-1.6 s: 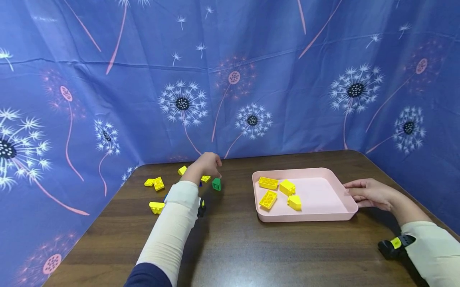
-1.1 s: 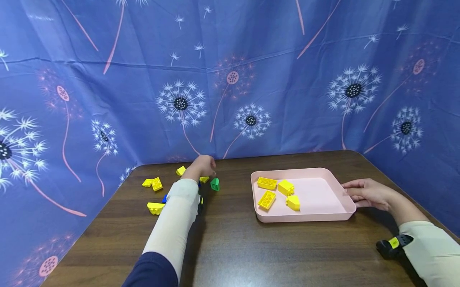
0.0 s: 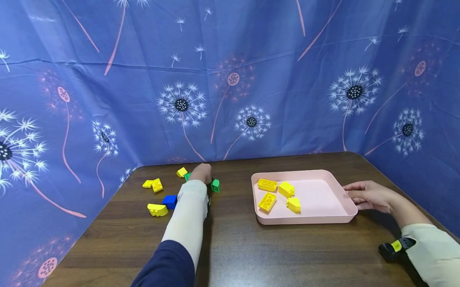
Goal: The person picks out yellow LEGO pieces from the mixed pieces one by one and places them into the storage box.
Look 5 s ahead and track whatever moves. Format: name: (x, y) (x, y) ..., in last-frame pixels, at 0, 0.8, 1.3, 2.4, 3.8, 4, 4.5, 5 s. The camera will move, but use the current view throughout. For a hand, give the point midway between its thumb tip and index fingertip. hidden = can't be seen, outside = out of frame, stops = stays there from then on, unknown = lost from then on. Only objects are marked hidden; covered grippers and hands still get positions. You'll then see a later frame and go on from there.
flat square yellow LEGO piece: hidden hidden (214, 177) (244, 172) (314, 207) (317, 210) (313, 213) (308, 212)
left hand: (211, 180) (215, 177) (222, 175) (250, 177) (321, 209) (324, 215) (318, 215) (316, 208)

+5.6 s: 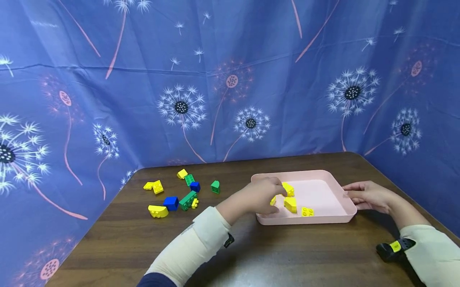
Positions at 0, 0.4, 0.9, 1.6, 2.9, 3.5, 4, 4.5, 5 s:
small yellow LEGO piece: (195, 203) (195, 203) (195, 203) (195, 203) (199, 203) (211, 198) (235, 186) (261, 177) (288, 179)
left hand: (287, 205) (254, 204) (217, 204) (202, 211) (201, 208) (216, 202) (242, 190) (269, 182) (296, 184)

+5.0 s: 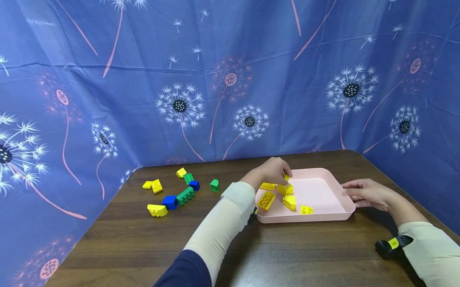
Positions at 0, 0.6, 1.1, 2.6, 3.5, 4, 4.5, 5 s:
small yellow LEGO piece: (287, 177) (305, 185) (304, 194) stops
left hand: (295, 183) (313, 190) (313, 195) (259, 189) (185, 194) (165, 200) (166, 208) (163, 211)

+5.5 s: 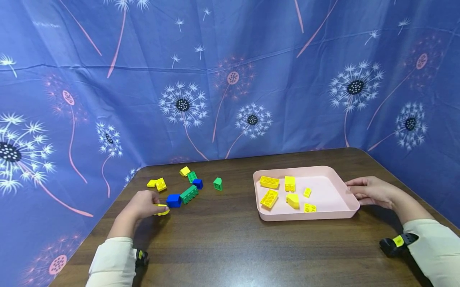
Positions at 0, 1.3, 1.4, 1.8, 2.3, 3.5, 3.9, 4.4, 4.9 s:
curved yellow LEGO brick: (162, 210) (209, 186) (216, 185) (243, 183) (273, 180) (316, 201) (315, 201) (310, 197) (310, 197)
left hand: (165, 212) (216, 192) (223, 190) (250, 188) (282, 187) (320, 203) (319, 203) (314, 197) (287, 187)

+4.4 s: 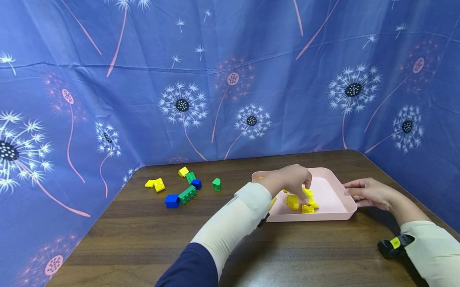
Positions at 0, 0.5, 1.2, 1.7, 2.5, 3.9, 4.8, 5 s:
left hand: (313, 197) (286, 187) (227, 190) (192, 183) (163, 179) (164, 191) (166, 184) (169, 180)

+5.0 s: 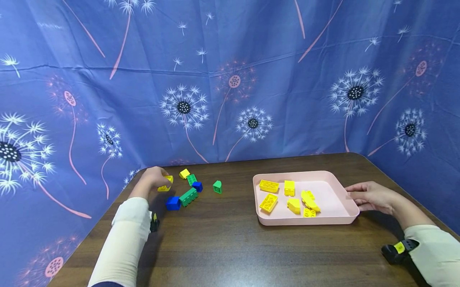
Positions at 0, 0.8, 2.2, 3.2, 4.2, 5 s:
long yellow LEGO brick: (166, 183) (195, 181) (281, 192) (283, 213) stops
left hand: (170, 182) (202, 179) (288, 195) (292, 216) (263, 191) (210, 165)

